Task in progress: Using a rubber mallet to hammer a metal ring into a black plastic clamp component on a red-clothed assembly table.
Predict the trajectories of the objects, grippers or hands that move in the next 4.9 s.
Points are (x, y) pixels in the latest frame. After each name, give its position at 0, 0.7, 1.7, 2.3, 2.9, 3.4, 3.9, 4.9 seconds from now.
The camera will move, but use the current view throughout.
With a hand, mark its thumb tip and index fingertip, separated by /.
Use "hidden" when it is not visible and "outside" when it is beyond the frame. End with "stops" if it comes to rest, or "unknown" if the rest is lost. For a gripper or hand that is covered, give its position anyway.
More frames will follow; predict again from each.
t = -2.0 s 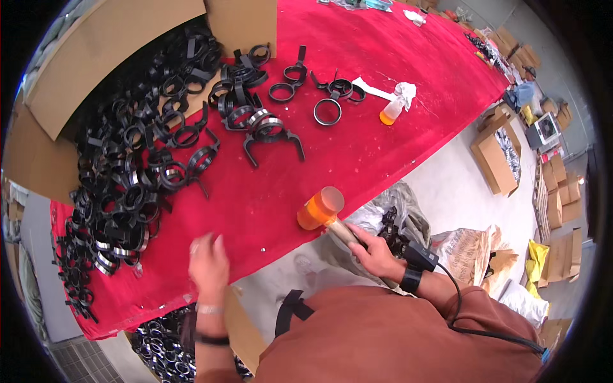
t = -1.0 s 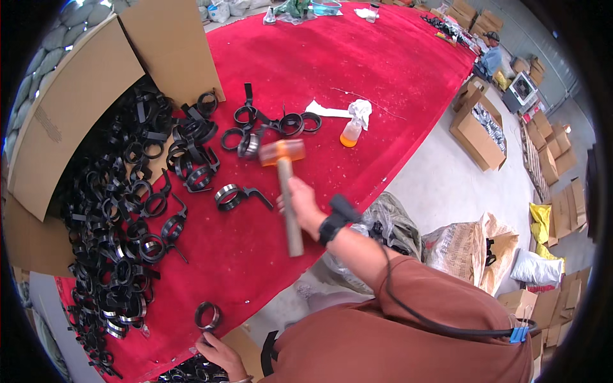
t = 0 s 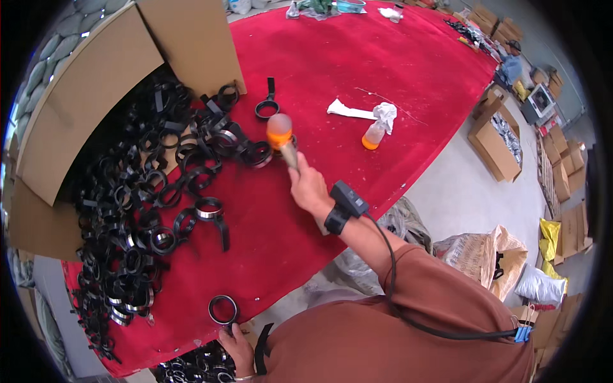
orange rubber mallet: (288, 151) (257, 216) (259, 327) (210, 320) (236, 302) (218, 299) (256, 311) (231, 300)
black clamp with metal ring: (223, 311) (224, 321) (224, 314) (230, 321) (232, 316) (228, 315) (226, 312) (233, 334)
black clamp with metal ring: (257, 153) (196, 206) stops
black ring clamp: (289, 143) (211, 219) stops
left hand: (234, 327)/(233, 330) (237, 335)/(244, 332) (238, 321)/(247, 321) (240, 322)/(248, 320) (233, 317)/(246, 317) (229, 317)/(242, 317) (238, 317)/(251, 316) (253, 343)/(261, 339)
right hand: (291, 171)/(300, 155) (274, 238)/(273, 218) (287, 335)/(265, 322) (235, 327)/(218, 305) (259, 312)/(241, 293) (240, 310)/(224, 291) (279, 326)/(264, 305) (239, 325)/(246, 309)

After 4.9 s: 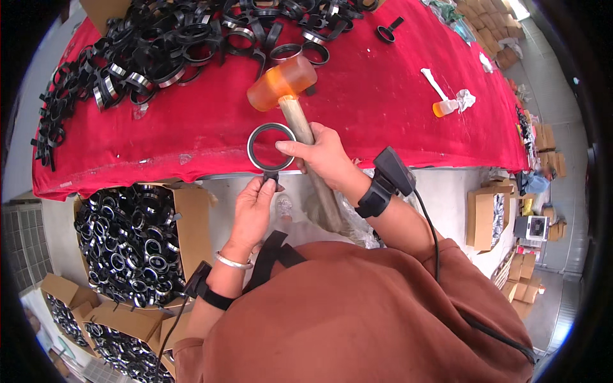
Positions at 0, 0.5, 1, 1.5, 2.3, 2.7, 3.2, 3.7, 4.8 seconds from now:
orange rubber mallet: (294, 115) (319, 101) (333, 92) (343, 90) (334, 87) (339, 78) (328, 82) (328, 74) (318, 87)
black clamp with metal ring: (271, 149) (303, 143) (315, 130) (325, 126) (316, 125) (321, 115) (312, 122) (311, 115) (298, 132)
left hand: (269, 184)/(275, 188) outside unknown
right hand: (280, 146)/(293, 139) (315, 140)/(319, 121) (328, 121)/(336, 113) (335, 123)/(342, 115) (328, 119)/(335, 111) (331, 107)/(335, 98) (322, 115)/(328, 105) (320, 110)/(325, 100) (311, 126)/(316, 115)

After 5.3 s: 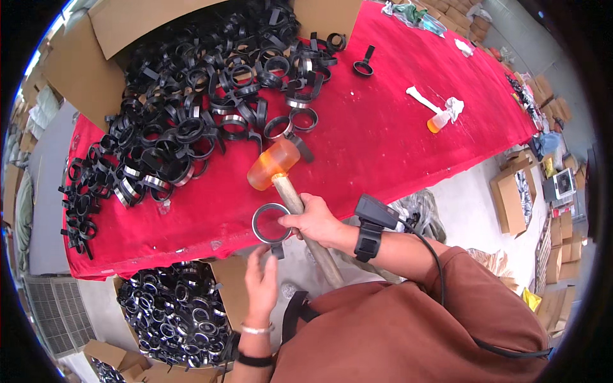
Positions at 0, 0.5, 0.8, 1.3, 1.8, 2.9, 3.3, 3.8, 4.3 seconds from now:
orange rubber mallet: (285, 188) (305, 208) (308, 212) (308, 238) (247, 200) (260, 218) (268, 214) (245, 234) (267, 229)
black clamp with metal ring: (272, 225) (262, 222) (263, 220) (265, 218) (262, 224) (263, 227) (261, 224) (263, 217) (266, 234)
left hand: (270, 257)/(267, 248) (262, 237)/(266, 242) (255, 233)/(266, 238) (257, 231)/(268, 235) (261, 232)/(267, 244) (267, 233)/(270, 243) (267, 245)/(272, 247) (260, 243)/(267, 246) (266, 241)/(273, 245)
right hand: (279, 221)/(287, 209) (312, 229)/(318, 225) (316, 233)/(321, 226) (322, 256)/(317, 226) (264, 217)/(254, 187) (278, 233)/(270, 205) (285, 231)/(279, 206) (269, 239)/(250, 221) (283, 250)/(271, 220)

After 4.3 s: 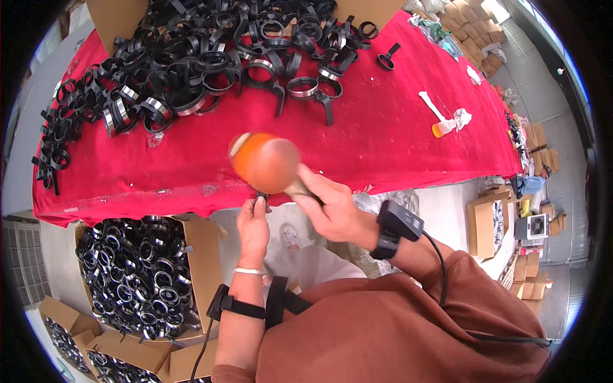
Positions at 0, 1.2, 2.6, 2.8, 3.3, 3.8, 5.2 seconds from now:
orange rubber mallet: (283, 176) (320, 197) (362, 202) (367, 204) (365, 175) (308, 203) (313, 152)
black clamp with metal ring: (262, 193) (264, 171) hidden hidden hidden hidden hidden
black clamp with metal ring: (304, 88) (304, 88) (304, 88) (305, 92) (261, 179) (263, 176) (272, 176)
left hand: (261, 200)/(266, 207) (264, 197)/(270, 203) (321, 130)/(311, 131) (322, 104)/(324, 112) (260, 209)/(258, 215) (260, 201)/(265, 209) (258, 186)/(269, 200)
right hand: (295, 204)/(290, 166) (323, 223)/(325, 190) (366, 226)/(370, 215) (370, 228)/(370, 222) (370, 204)/(366, 190) (335, 228)/(330, 197) (330, 182)/(331, 148)

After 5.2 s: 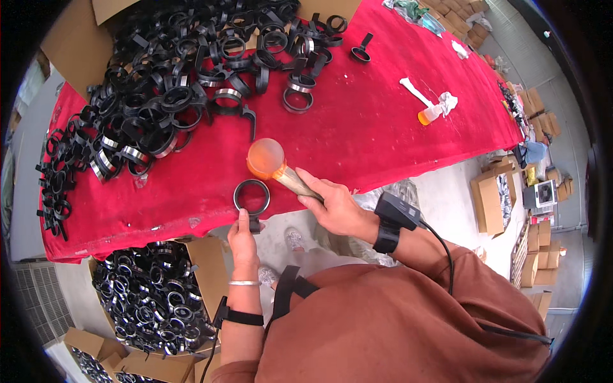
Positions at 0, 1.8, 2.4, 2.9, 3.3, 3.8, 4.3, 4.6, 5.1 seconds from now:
orange rubber mallet: (283, 173) (235, 190) (273, 215) (286, 225) (242, 227) (260, 162) (278, 174) (322, 172) (326, 179)
black clamp with metal ring: (252, 198) (247, 198) (246, 195) (251, 195) (249, 191) (251, 193) (240, 215) (173, 307) hidden
left hand: (241, 209)/(255, 219) (251, 219)/(256, 226) (251, 217)/(257, 222) (256, 216)/(262, 218) (254, 220)/(245, 208) (256, 215)/(261, 223) (244, 242)/(248, 246) (185, 324)/(189, 324) (201, 225)/(194, 221)
right hand: (304, 200)/(300, 167) (265, 205)/(252, 176) (306, 236)/(296, 206) (318, 243)/(305, 219) (282, 245)/(261, 221) (282, 188)/(283, 161) (300, 200)/(293, 176) (337, 194)/(330, 176) (342, 199)/(333, 189)

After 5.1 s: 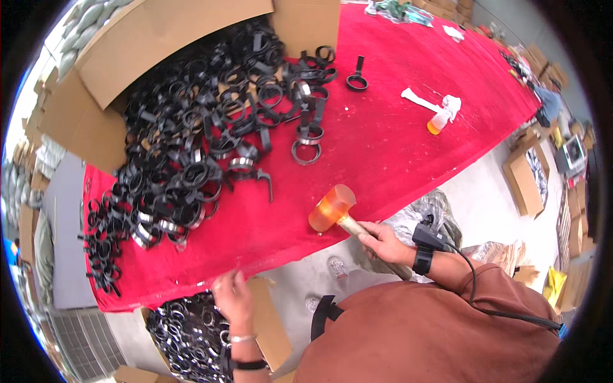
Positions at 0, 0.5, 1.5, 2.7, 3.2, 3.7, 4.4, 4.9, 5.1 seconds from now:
orange rubber mallet: (345, 219) (358, 220) (316, 258) (251, 229) (289, 195) (312, 258) (315, 253) (278, 262) (256, 252)
black clamp with metal ring: (242, 169) (262, 198) (270, 249) (273, 251) (274, 251) (272, 248) (272, 249) (271, 258) (269, 253)
left hand: (240, 276)/(234, 273) (271, 225)/(274, 229) (270, 262)/(283, 267) (273, 262)/(283, 271) (272, 263)/(283, 271) (270, 261)/(284, 270) (280, 268)/(289, 272) (279, 268)/(288, 273) (276, 269)/(284, 274)
right hand: (361, 236)/(353, 226) (375, 237)/(366, 228) (342, 269)/(328, 247) (290, 245)/(270, 219) (312, 236)/(304, 203) (337, 278)/(333, 252) (339, 276)/(330, 250) (310, 283)/(294, 254) (282, 266)/(268, 242)

